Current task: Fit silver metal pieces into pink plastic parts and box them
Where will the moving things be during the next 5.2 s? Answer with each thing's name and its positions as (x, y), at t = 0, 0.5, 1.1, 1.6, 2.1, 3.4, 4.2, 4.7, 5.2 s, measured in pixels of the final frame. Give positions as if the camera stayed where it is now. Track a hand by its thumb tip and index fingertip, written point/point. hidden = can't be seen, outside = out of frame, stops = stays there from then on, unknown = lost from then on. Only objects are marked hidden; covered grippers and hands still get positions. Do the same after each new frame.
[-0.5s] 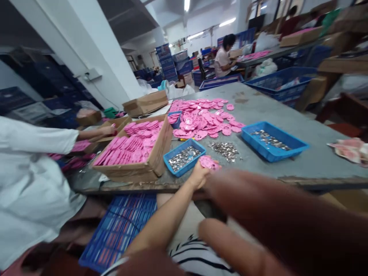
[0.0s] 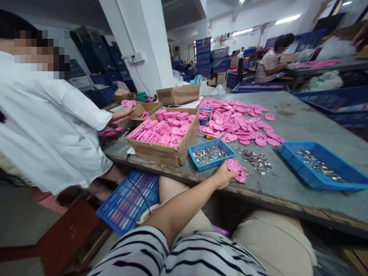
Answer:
pink plastic part: (237, 170) (237, 171) (238, 172) (244, 171) (233, 138) (234, 145) (227, 141) stops
blue tray of metal pieces: (323, 166) (323, 166) (323, 166) (323, 166) (320, 162) (294, 152) stops
left hand: (240, 178)/(236, 164) (239, 178)/(236, 164) (240, 178)/(237, 164) (245, 180)/(251, 169) (235, 141)/(237, 136) (240, 145)/(243, 141) (232, 141)/(233, 138) stops

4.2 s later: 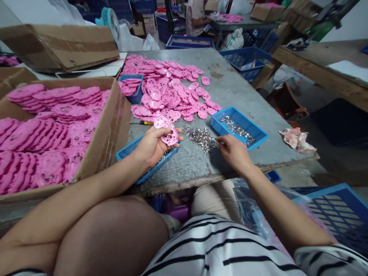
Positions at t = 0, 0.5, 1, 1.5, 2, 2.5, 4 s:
small silver metal piece: hidden hidden hidden hidden (191, 131) (177, 134) (177, 135)
left hand: (172, 130)/(173, 125) (170, 129)/(170, 124) (172, 130)/(172, 124) (174, 131)/(172, 124) (180, 136)/(178, 129) stops
right hand: (218, 142)/(213, 140) (227, 126)/(227, 122) (230, 122)/(226, 123) (230, 122)/(225, 124) (186, 130)/(193, 131) (174, 132)/(182, 133) (179, 134)/(177, 135)

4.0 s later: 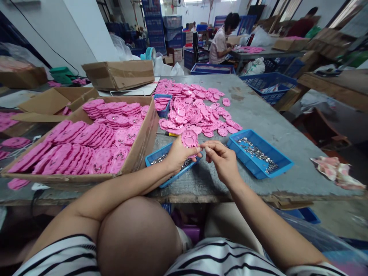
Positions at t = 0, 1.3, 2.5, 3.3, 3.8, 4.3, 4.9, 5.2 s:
pink plastic part: (190, 143) (195, 149) (197, 150) (197, 148) (190, 141) (176, 131) (178, 133) (185, 137)
left hand: (205, 149)/(196, 142) (199, 141)/(207, 138) (201, 143)/(207, 139) (205, 153)/(204, 138) (197, 145)/(195, 132) (182, 128)/(178, 120) (186, 132)/(180, 121) (194, 137)/(188, 130)
right hand: (204, 148)/(201, 148) (201, 148)/(205, 154) (200, 148)/(205, 155) (201, 148)/(201, 151) (205, 138)/(204, 141) (206, 146)/(202, 145) (205, 151)/(202, 152) (208, 147)/(211, 149)

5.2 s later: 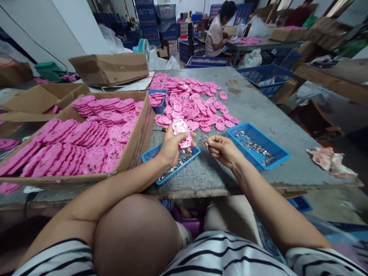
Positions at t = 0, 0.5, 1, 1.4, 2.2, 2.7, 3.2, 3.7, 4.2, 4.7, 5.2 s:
pink plastic part: (182, 133) (188, 138) (188, 138) (183, 134) (183, 133) (174, 127) (174, 127) (172, 126) (172, 127) (174, 128) (183, 132)
left hand: (190, 132)/(184, 125) (198, 140)/(193, 132) (198, 138)/(192, 132) (193, 135)/(187, 126) (191, 134)/(186, 121) (183, 127)/(175, 115) (183, 126)/(176, 117) (181, 125)/(173, 118) (182, 125)/(173, 118) (185, 128)/(176, 121) (198, 138)/(184, 128)
right hand: (205, 142)/(209, 144) (207, 142)/(206, 141) (209, 142)/(210, 143) (210, 151)/(206, 151) (238, 135)/(234, 134) (181, 147)/(177, 147) (172, 146)/(169, 145) (177, 148)/(171, 146) (179, 148)/(175, 149) (188, 140)/(193, 138) (191, 138)/(192, 138)

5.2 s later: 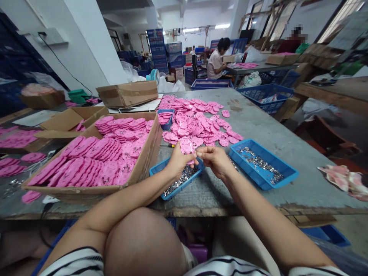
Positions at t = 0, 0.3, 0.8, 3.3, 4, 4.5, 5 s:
small silver metal piece: hidden hidden hidden hidden (198, 155) (196, 155) (200, 147)
left hand: (201, 154)/(189, 145) (201, 155)/(189, 145) (189, 136)/(201, 142) (203, 153)/(196, 146) (202, 154)/(191, 147) (203, 155)/(190, 147) (187, 136)/(196, 141)
right hand: (195, 155)/(196, 154) (194, 154)/(199, 156) (199, 147)/(203, 155) (185, 154)/(191, 160) (198, 155)/(197, 151) (196, 155)/(199, 155) (198, 146)/(203, 153)

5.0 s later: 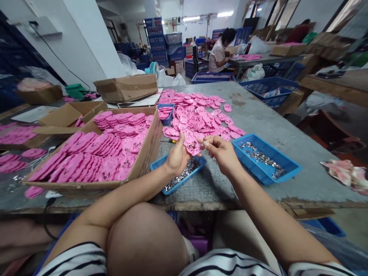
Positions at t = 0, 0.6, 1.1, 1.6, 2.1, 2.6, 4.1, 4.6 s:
pink plastic part: (191, 142) (193, 142) (194, 142) (192, 140) (197, 144) (201, 147) (65, 144) (63, 143)
left hand: (189, 131)/(197, 136) (191, 132)/(202, 125) (192, 132)/(207, 128) (201, 148)/(197, 129) (207, 151)/(201, 139) (204, 152)/(205, 141) (72, 156)/(68, 150) (99, 144)/(97, 141)
right hand: (200, 141)/(204, 148) (199, 143)/(201, 149) (199, 145)/(204, 146) (204, 144)/(206, 144) (212, 153)/(215, 155) (216, 154)/(218, 155) unknown

